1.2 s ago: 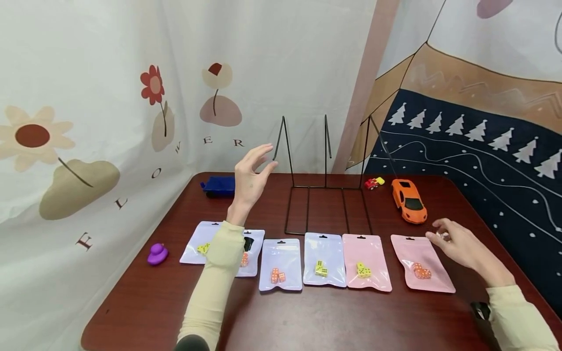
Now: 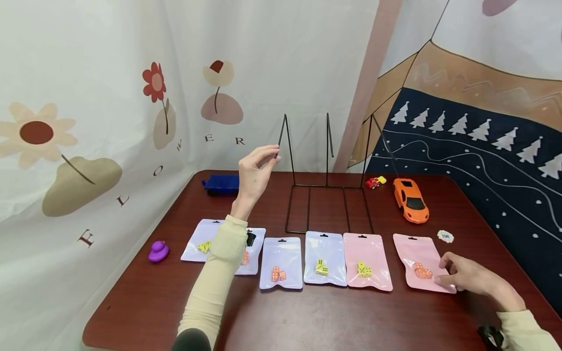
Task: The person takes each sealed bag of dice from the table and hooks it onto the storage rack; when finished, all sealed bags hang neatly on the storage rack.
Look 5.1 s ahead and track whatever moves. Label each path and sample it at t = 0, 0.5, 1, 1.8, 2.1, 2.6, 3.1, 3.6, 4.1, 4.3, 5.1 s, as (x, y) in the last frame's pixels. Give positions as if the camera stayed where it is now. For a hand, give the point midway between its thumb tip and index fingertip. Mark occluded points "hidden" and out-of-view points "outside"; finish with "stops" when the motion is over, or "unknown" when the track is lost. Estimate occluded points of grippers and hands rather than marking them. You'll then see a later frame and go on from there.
pink bag with orange dice: (422, 262) (422, 261) (421, 249) (412, 214) (411, 208) (404, 197) (395, 194) (392, 191) (389, 185) (389, 181) (381, 168)
right hand: (431, 275) (437, 275) (437, 261) (428, 233) (426, 228) (413, 218) (404, 214) (400, 210) (398, 203) (396, 199) (386, 184)

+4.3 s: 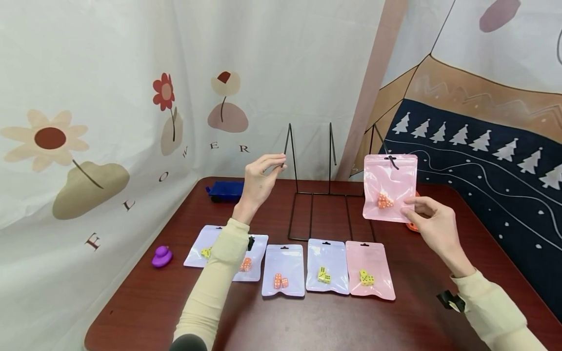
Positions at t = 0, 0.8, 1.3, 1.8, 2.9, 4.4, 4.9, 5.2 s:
pink bag with orange dice: (390, 188) (382, 175) (381, 167) (376, 161) (375, 154) stops
right hand: (397, 206) (388, 191) (386, 182) (381, 173) (380, 167) (380, 215) (373, 254) (377, 268)

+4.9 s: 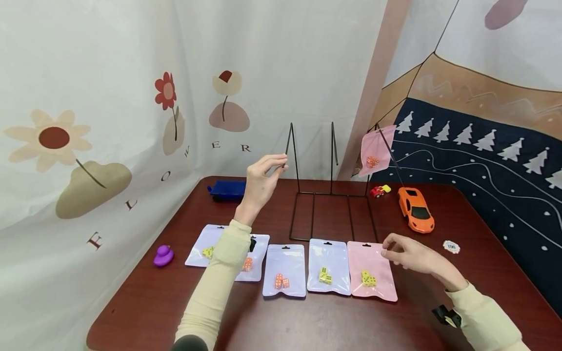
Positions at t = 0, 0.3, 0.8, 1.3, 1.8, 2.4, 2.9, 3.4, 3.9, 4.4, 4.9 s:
pink bag with yellow dice: (371, 270) (371, 270) (372, 270) (372, 268) (375, 262) (378, 252) (381, 242) (387, 229) (391, 215) (390, 202) (392, 197)
right hand: (375, 254) (379, 269) (380, 277) (383, 283) (384, 271) (389, 261) (392, 251) (397, 239) (402, 229) (399, 217) (399, 212)

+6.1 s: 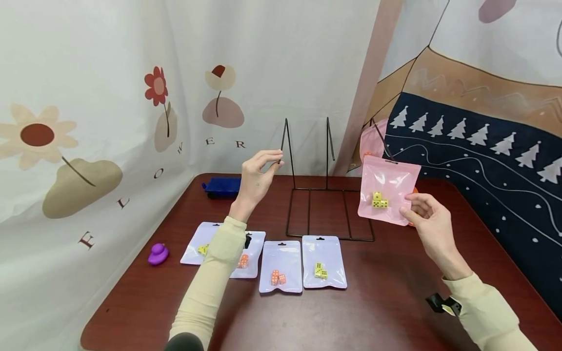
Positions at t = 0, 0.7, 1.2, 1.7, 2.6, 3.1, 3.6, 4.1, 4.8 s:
pink bag with yellow dice: (388, 190) (392, 191) (393, 188) (390, 183) (384, 172) (382, 166) (379, 162) (375, 156) (373, 154)
right hand: (396, 203) (400, 204) (400, 201) (396, 196) (389, 183) (388, 177) (385, 173) (382, 167) (380, 163)

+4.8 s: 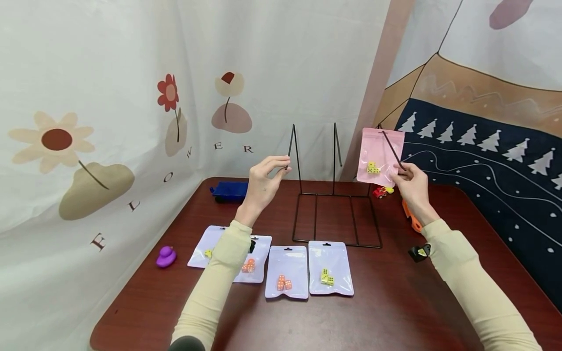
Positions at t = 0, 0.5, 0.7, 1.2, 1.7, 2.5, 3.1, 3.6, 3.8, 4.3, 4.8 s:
lavender bag with yellow dice: (330, 268) (330, 268) (330, 268) (330, 268) (330, 268) (330, 268) (329, 268) (334, 261) (335, 255) (333, 238) (335, 223)
right hand: (387, 169) (394, 171) (395, 177) (369, 208) (358, 230) (342, 268) (338, 281) (344, 270) (345, 266) (346, 253) (348, 239)

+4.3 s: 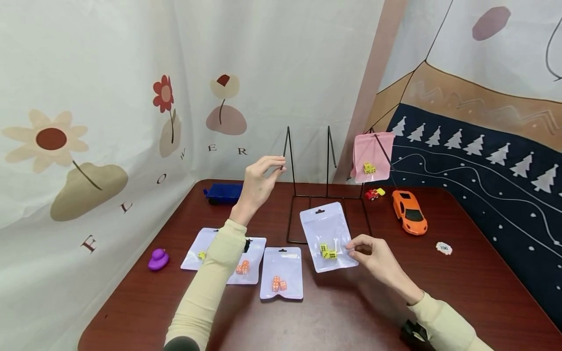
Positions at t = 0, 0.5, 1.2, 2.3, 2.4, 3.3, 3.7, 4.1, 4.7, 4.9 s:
lavender bag with yellow dice: (328, 238) (330, 222) (336, 204) (337, 195) (337, 194) (336, 186) (334, 182) (334, 179) (333, 174) (333, 173)
right hand: (340, 253) (342, 238) (348, 224) (348, 213) (348, 212) (344, 203) (344, 199) (342, 195) (340, 189) (341, 188)

